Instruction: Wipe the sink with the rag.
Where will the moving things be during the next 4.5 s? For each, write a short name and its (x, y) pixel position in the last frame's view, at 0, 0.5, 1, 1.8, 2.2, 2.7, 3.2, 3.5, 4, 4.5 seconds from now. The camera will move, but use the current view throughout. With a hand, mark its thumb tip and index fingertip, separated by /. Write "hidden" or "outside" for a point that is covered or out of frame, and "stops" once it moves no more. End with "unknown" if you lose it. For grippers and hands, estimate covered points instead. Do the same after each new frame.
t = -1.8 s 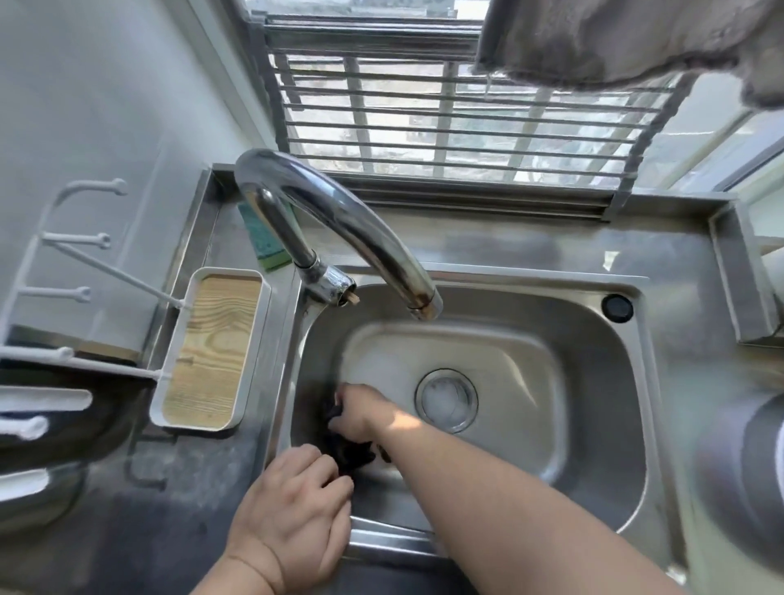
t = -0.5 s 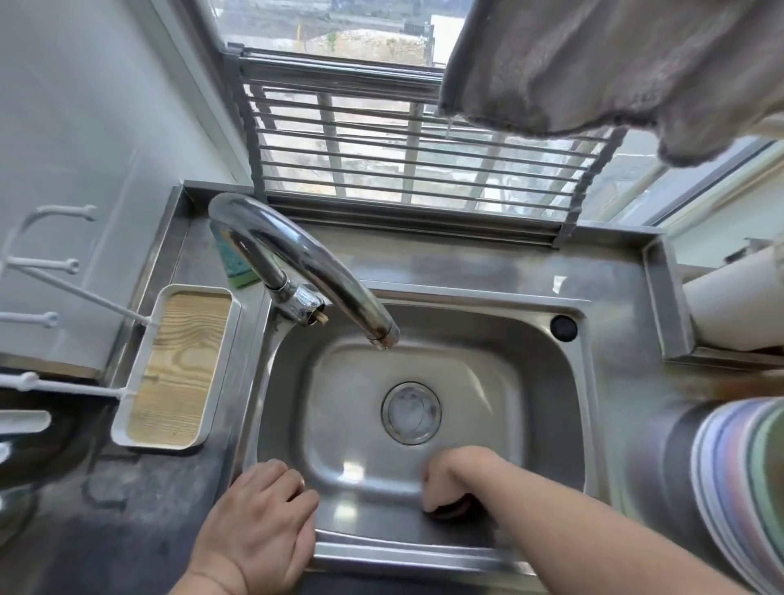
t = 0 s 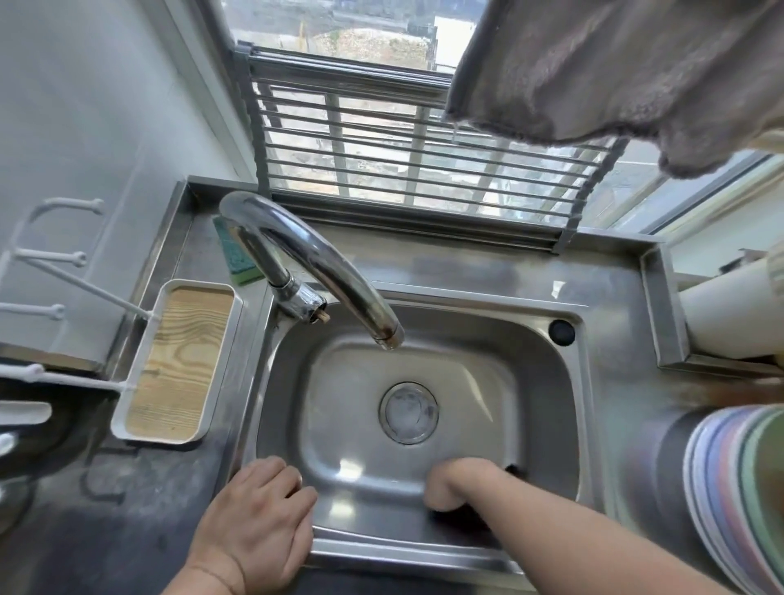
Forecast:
dark reddish-brown rag: (463, 516) (315, 351) (523, 452) (463, 390) (422, 425) (442, 429) (407, 411) (403, 422) (405, 408) (401, 406)
right hand: (443, 500)/(451, 508) (325, 339)/(325, 329) (482, 461)/(474, 448) (469, 389)/(457, 381) (436, 404)/(434, 405) (444, 416)/(437, 411) (426, 443)/(415, 424) (413, 419)/(411, 422) (419, 401)/(415, 392) (413, 411)/(407, 415)

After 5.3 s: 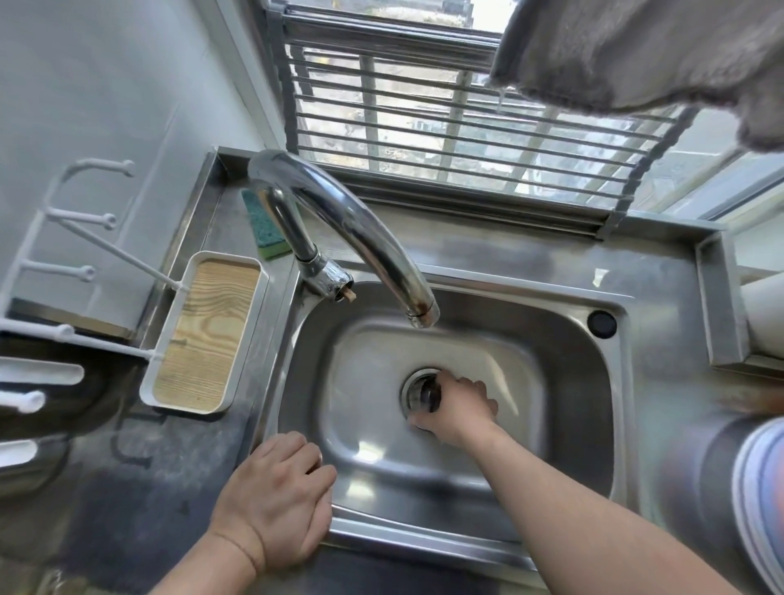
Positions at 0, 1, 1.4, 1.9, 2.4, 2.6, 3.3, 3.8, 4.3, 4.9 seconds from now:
dark reddish-brown rag: (430, 395) (432, 399) (423, 391) (466, 391) (421, 389) (421, 393) (433, 403) (435, 404) (424, 392) (409, 423)
right hand: (414, 417)/(436, 392) (458, 399)/(452, 382) (417, 418)/(419, 413) (476, 373)/(469, 377) (406, 415)/(422, 403) (422, 401)/(424, 400) (432, 385)/(441, 391) (453, 376)/(453, 376) (409, 424)/(422, 392) (425, 433)/(411, 410)

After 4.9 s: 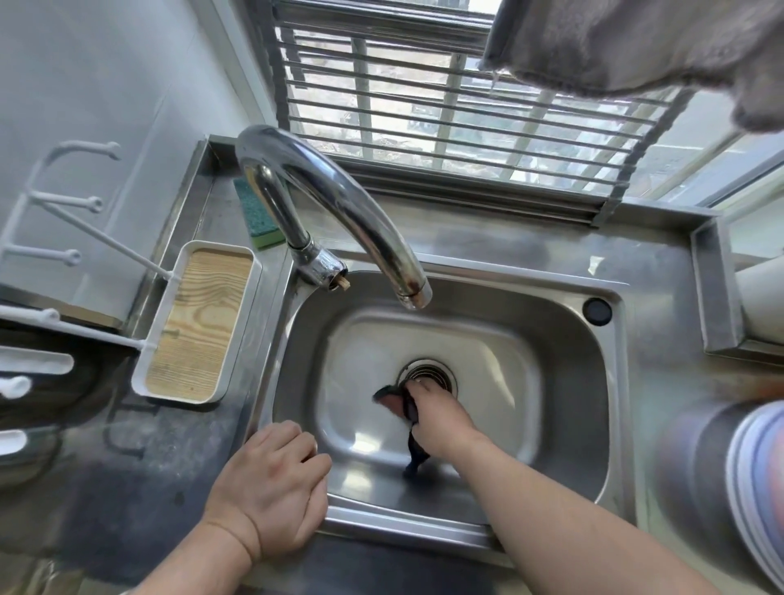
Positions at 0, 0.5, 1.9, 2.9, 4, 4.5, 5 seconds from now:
dark reddish-brown rag: (405, 413) (486, 386) (314, 387) (414, 463) (428, 440) (480, 432) (618, 411)
right hand: (421, 423)/(407, 400) (452, 425)/(465, 404) (317, 404)/(312, 382) (404, 472)/(405, 460) (415, 497)/(417, 460) unknown

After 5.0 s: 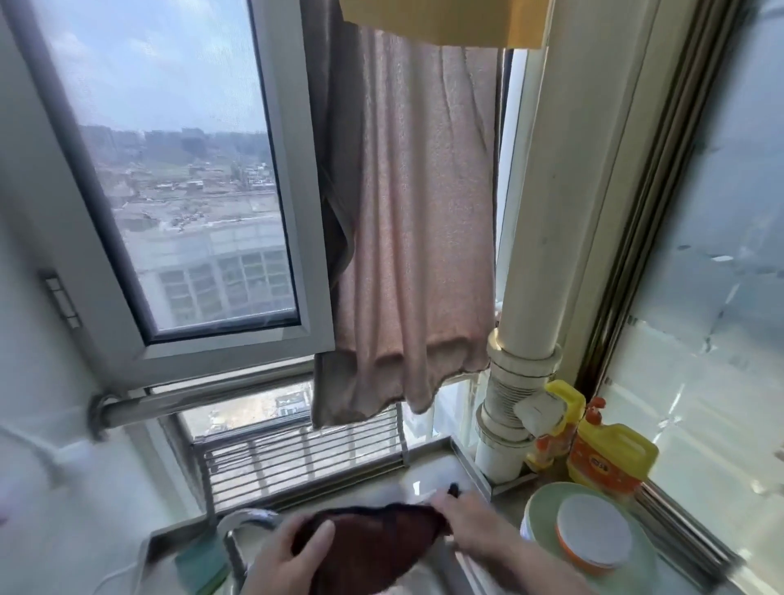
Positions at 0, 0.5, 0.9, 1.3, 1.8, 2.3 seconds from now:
dark reddish-brown rag: (371, 547) (361, 552) outside outside (420, 548) outside
left hand: (323, 508)/(320, 498) (321, 490)/(332, 496) (331, 570)/(344, 575) outside/(331, 577) (328, 539)/(346, 531) (434, 589)/(449, 574)
right hand: (425, 492)/(429, 517) (445, 457)/(433, 492) (435, 541)/(412, 559) outside/(449, 544) (488, 468)/(463, 495) (474, 546)/(423, 578)

